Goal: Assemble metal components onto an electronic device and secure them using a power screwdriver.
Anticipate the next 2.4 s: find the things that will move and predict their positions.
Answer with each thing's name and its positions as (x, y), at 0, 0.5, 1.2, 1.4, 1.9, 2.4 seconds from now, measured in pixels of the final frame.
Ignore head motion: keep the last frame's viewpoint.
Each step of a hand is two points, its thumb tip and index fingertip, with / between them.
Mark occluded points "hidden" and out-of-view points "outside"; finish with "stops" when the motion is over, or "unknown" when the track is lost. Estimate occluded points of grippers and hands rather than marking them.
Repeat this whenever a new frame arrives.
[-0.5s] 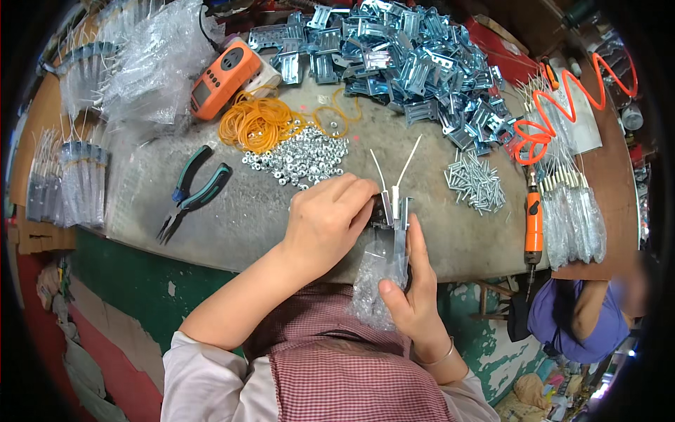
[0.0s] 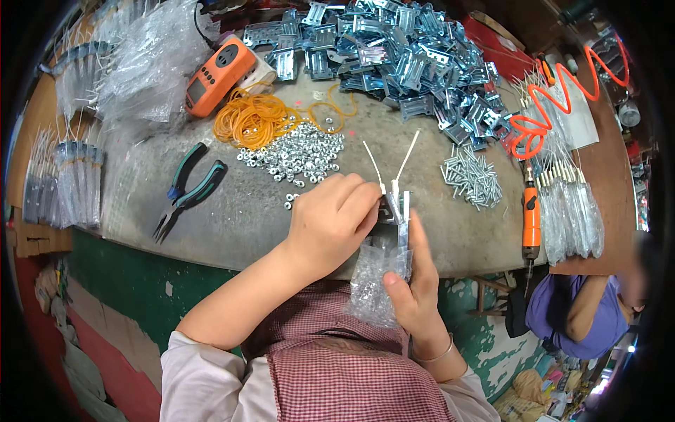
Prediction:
bubble-wrapped igniter with metal bracket and white wires: (390, 238) (378, 238) (354, 250) stops
left hand: (367, 200)/(372, 195) (369, 247)/(368, 218) (345, 253)/(339, 225) stops
right hand: (387, 272)/(412, 211) (362, 279)/(395, 215) outside unknown

